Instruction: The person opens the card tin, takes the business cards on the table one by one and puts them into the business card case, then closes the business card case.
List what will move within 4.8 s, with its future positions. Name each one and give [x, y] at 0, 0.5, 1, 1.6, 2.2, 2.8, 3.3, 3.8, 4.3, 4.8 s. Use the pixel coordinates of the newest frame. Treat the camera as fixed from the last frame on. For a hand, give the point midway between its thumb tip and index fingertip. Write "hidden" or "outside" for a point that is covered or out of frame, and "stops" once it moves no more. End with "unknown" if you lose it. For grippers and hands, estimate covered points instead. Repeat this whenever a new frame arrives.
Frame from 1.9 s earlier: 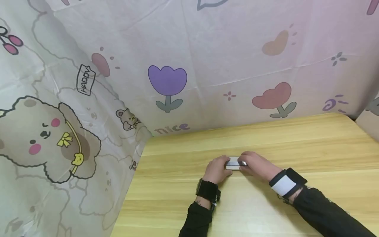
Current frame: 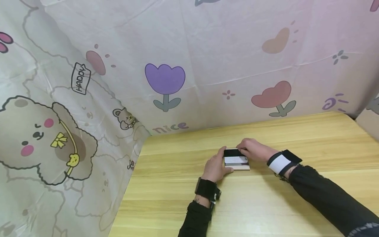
stack of business cards: [236, 160] [236, 160] [236, 160] [236, 160] [233, 161] [234, 163] [235, 164] [244, 147] [256, 149] [273, 152]
left hand: [234, 160] [233, 159] [233, 160] [233, 160] [234, 161] [234, 161] [233, 172] [231, 173] [233, 173] [237, 163]
right hand: [242, 152] [241, 148] [240, 148] [240, 152] [240, 164] [241, 164] [240, 166] [250, 148] unknown

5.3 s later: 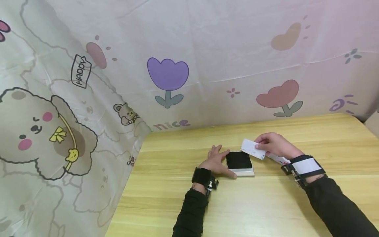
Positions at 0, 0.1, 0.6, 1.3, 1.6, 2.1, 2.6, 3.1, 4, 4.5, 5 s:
white business card with dark corner mark: [253, 149] [250, 150] [242, 157] [239, 162] [239, 161] [239, 164] stops
business card with red flowers: hidden hidden hidden [282, 154] [282, 154] [282, 154] [282, 154] [281, 155] [280, 156] [279, 156] [274, 147]
right hand: [260, 148] [257, 148] [247, 155] [245, 161] [244, 159] [244, 162] [245, 166] [253, 155] [280, 150] [280, 149] [275, 144]

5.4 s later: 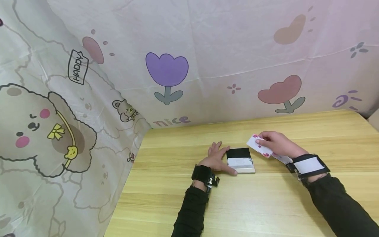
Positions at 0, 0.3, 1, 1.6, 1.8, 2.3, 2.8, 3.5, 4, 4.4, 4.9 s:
business card with red flowers: [260, 146] [248, 148] [240, 158] [239, 161] [239, 162] [240, 162] [240, 161] [240, 161] [240, 161] [240, 161] hidden
white business card with dark corner mark: hidden hidden [283, 152] [283, 152] [283, 152] [283, 152] [283, 152] [279, 153] [267, 146] [248, 150] [242, 157]
right hand: [262, 143] [253, 146] [242, 155] [243, 161] [244, 163] [246, 158] [272, 147] [283, 147] [269, 140] [250, 146] [241, 153]

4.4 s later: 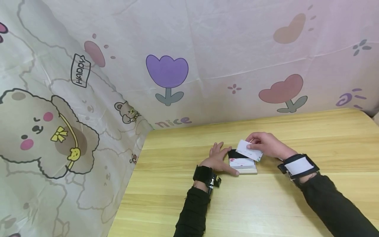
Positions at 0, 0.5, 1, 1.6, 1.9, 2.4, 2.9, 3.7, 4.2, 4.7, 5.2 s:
white business card with dark corner mark: [249, 150] [243, 157] [241, 160] [239, 163] [240, 163] [242, 163] [242, 163] [242, 163] [242, 163] [242, 163] hidden
business card with green leaf pattern: hidden [284, 151] [284, 151] [284, 151] [284, 151] [283, 152] [281, 154] [276, 148] [257, 145] [244, 152] [242, 158]
right hand: [252, 146] [242, 153] [241, 159] [242, 164] [242, 161] [268, 147] [284, 149] [278, 142] [262, 141] [248, 150] [244, 156]

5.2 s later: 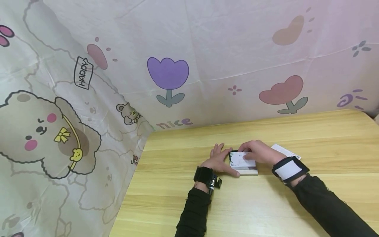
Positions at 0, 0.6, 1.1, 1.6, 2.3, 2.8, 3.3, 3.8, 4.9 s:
business card with blue patterned corners: [285, 151] [285, 151] [285, 151] [285, 151] [281, 153] [278, 154] [278, 151] [260, 142] [242, 159]
right hand: [245, 157] [244, 158] [245, 161] [246, 163] [268, 149] [281, 148] [281, 143] [266, 139] [247, 156]

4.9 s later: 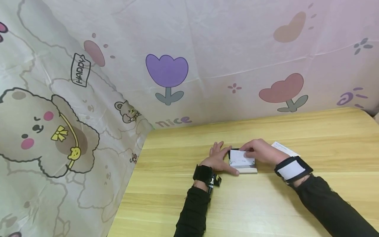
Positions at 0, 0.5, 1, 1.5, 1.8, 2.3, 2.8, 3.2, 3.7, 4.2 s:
metal business card case with black lining: [243, 168] [243, 166] [242, 165] [243, 161] [243, 161] [242, 160] [243, 161] [243, 161] [243, 162] [243, 167]
plain white printed business card: [285, 149] [285, 149] [285, 149] [285, 149] [285, 149] [281, 152] [281, 145] [265, 140] [247, 149] [242, 157]
right hand: [246, 155] [245, 160] [246, 163] [253, 154] [271, 145] [283, 144] [282, 137] [270, 135] [253, 147] [247, 153]

